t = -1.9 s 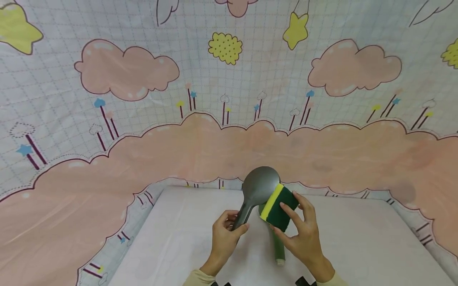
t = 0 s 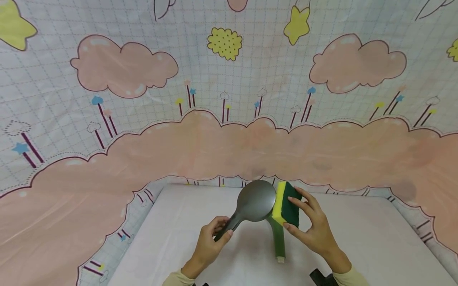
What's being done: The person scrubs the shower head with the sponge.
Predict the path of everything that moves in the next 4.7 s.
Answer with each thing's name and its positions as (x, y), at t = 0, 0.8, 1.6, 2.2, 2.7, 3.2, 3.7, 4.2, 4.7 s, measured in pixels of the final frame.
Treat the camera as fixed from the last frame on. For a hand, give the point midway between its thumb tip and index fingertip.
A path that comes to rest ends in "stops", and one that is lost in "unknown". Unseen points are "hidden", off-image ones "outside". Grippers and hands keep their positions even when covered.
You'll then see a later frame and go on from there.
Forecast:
green and yellow sponge: (287, 205) (286, 205) (287, 205) (281, 207) (278, 211) stops
left hand: (228, 226) (234, 233) (231, 231) (228, 231) (226, 227) (227, 228) (230, 226) (236, 230) (240, 227)
right hand: (282, 212) (281, 211) (282, 211) (277, 213) (272, 218) stops

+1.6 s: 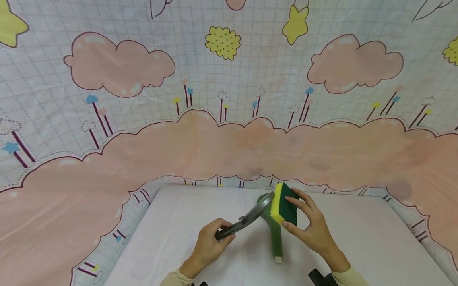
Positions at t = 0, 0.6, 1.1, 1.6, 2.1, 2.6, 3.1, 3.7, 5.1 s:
gray shower head: (250, 216) (247, 214) (244, 213) (247, 214) (246, 213) (249, 213) (249, 209) (250, 207) (251, 200)
green and yellow sponge: (285, 205) (279, 208) (276, 211) (275, 212) (276, 211) (278, 209) (275, 210) (272, 212) (262, 223)
left hand: (229, 232) (226, 231) (223, 228) (225, 229) (228, 227) (233, 231) (238, 228) (242, 226) (241, 216)
right hand: (280, 211) (275, 214) (270, 219) (269, 219) (270, 220) (270, 217) (267, 218) (265, 220) (254, 232)

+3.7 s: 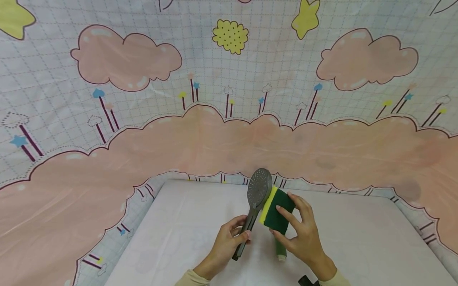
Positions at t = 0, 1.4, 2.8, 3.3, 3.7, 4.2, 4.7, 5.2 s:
gray shower head: (255, 204) (256, 197) (257, 198) (256, 197) (252, 194) stops
green and yellow sponge: (278, 210) (267, 221) (264, 226) (264, 226) (260, 227) (261, 225) (264, 225) (263, 229)
left hand: (246, 223) (245, 213) (245, 214) (244, 212) (241, 209) (242, 212) stops
right hand: (270, 218) (259, 230) (254, 235) (254, 234) (251, 236) (253, 235) (256, 235) (254, 239)

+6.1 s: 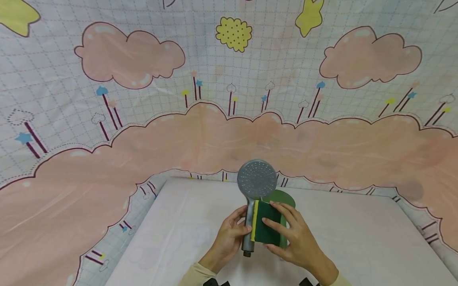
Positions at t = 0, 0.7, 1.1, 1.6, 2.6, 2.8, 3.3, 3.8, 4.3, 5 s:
gray shower head: (254, 197) (256, 199) (257, 201) (258, 201) (257, 204) (257, 204) stops
green and yellow sponge: (266, 222) (270, 215) (273, 212) (278, 206) (287, 199) (289, 199) (291, 195) (288, 197) stops
right hand: (257, 233) (261, 225) (265, 220) (270, 215) (279, 208) (281, 208) (283, 203) (281, 205) stops

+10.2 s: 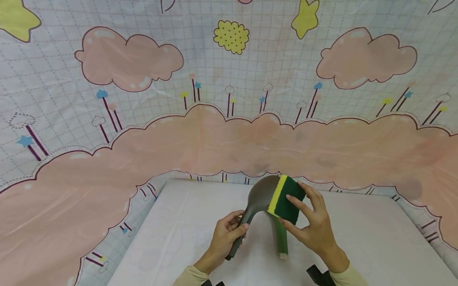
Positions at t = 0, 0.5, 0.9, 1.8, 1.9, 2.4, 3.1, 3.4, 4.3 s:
right hand: (279, 208) (282, 209) (280, 211) (278, 205) (278, 204) (275, 203) stops

